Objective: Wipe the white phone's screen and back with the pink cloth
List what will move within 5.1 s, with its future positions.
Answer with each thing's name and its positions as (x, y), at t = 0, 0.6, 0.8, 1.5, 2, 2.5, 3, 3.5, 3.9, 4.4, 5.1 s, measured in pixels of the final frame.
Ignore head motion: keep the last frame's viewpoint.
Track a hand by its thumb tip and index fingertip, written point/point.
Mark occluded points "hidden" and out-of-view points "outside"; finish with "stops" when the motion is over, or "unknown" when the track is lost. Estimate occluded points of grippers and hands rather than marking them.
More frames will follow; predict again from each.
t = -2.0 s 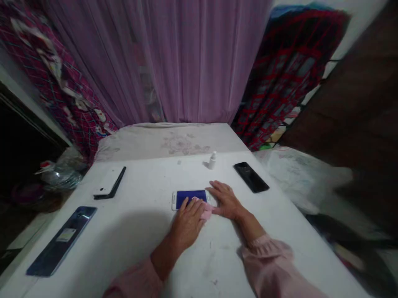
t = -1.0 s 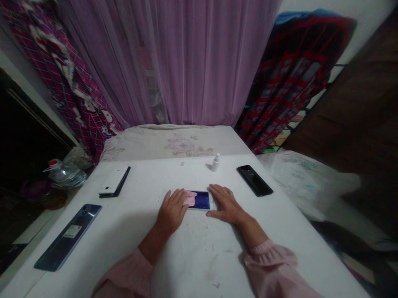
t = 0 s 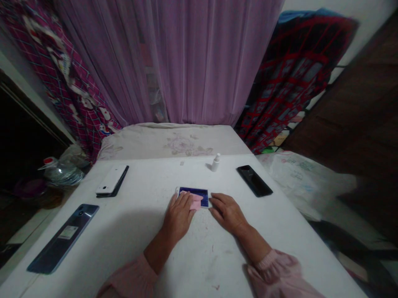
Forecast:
pink cloth: (195, 201) (196, 202) (194, 206) (190, 200) (187, 208) (190, 195) (208, 195) (209, 200) (207, 205) (208, 210) (191, 209)
left hand: (192, 207)/(193, 196) (194, 209)/(195, 197) (191, 213)/(193, 200) (187, 206)/(188, 195) (184, 216)/(186, 203) (188, 200)/(187, 190) (205, 201)/(207, 191) (209, 206)/(210, 195) (205, 210)/(206, 199) (207, 217)/(208, 203) (185, 215)/(189, 204)

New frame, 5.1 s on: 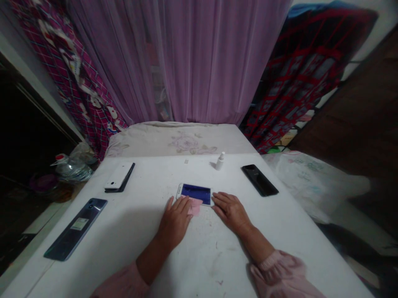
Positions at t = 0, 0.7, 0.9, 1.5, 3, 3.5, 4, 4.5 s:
pink cloth: (195, 206) (199, 200) (193, 190) (211, 193) (201, 205) (206, 204) (209, 207) (206, 192)
left hand: (189, 212)/(193, 201) (198, 206)/(198, 194) (190, 194)/(190, 186) (208, 198)/(209, 188) (197, 211)/(201, 200) (201, 210)/(205, 200) (204, 212)/(210, 201) (201, 195)/(205, 187)
right hand: (214, 206)/(210, 199) (214, 206)/(210, 199) (214, 206)/(210, 198) (214, 206)/(210, 199) (211, 206)/(215, 187) (210, 207)/(210, 188) stops

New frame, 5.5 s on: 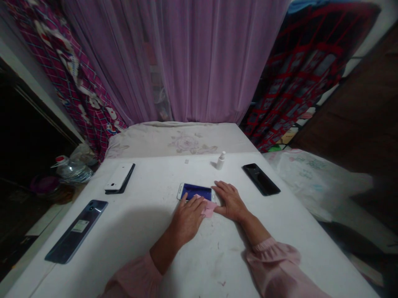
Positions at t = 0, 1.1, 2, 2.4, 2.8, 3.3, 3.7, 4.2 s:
pink cloth: (208, 207) (189, 200) (213, 196) (211, 207) (188, 203) (191, 188) (208, 193) (202, 206)
left hand: (205, 213)/(208, 202) (184, 205)/(187, 195) (214, 202)/(214, 190) (208, 217)/(212, 203) (183, 210)/(188, 198) (188, 193)/(189, 184) (207, 199)/(206, 188) (197, 214)/(201, 202)

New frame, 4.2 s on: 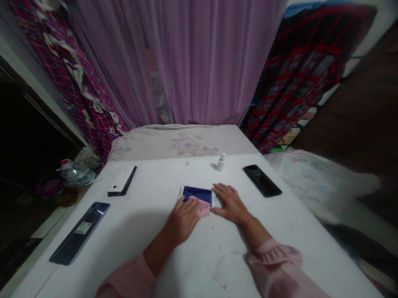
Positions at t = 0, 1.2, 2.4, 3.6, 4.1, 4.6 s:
pink cloth: (203, 208) (213, 196) (192, 192) (207, 196) (212, 206) (216, 206)
left hand: (198, 217)/(202, 204) (211, 203)/(212, 191) (190, 199)/(191, 186) (205, 203)/(206, 190) (209, 219)/(213, 204) (215, 215)/(216, 202)

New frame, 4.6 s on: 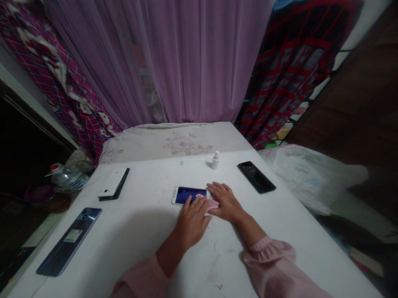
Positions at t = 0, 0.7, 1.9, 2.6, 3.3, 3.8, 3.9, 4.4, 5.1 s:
pink cloth: (210, 205) (182, 206) (185, 188) (208, 191) (185, 202) (194, 199) (186, 194) (206, 200) (183, 195)
left hand: (210, 215)/(210, 201) (179, 218)/(181, 203) (181, 193)/(182, 185) (208, 199)/(207, 187) (183, 210)/(184, 197) (192, 208)/(192, 194) (184, 202)/(185, 190) (206, 211)/(206, 196) (181, 205)/(181, 190)

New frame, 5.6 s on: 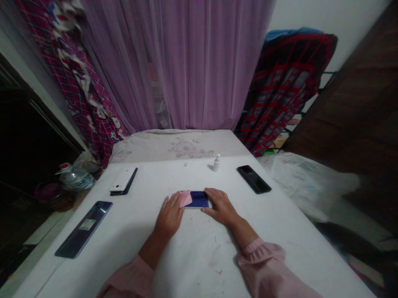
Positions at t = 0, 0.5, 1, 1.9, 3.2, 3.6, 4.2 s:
pink cloth: (185, 199) (184, 198) (192, 201) (187, 199) (190, 192) (190, 196) (190, 192)
white phone with dark blue screen: (195, 199) (194, 199) (195, 200) (197, 201) (196, 192) stops
left hand: (182, 207)/(184, 194) (182, 206)/(183, 193) (189, 209)/(191, 197) (184, 206)/(186, 194) (190, 199)/(188, 188) (189, 205)/(188, 192) (189, 201)/(189, 188)
right hand: (202, 209)/(202, 190) (197, 208)/(200, 191) (195, 212)/(201, 189) (196, 211)/(201, 191) (196, 199)/(202, 184) stops

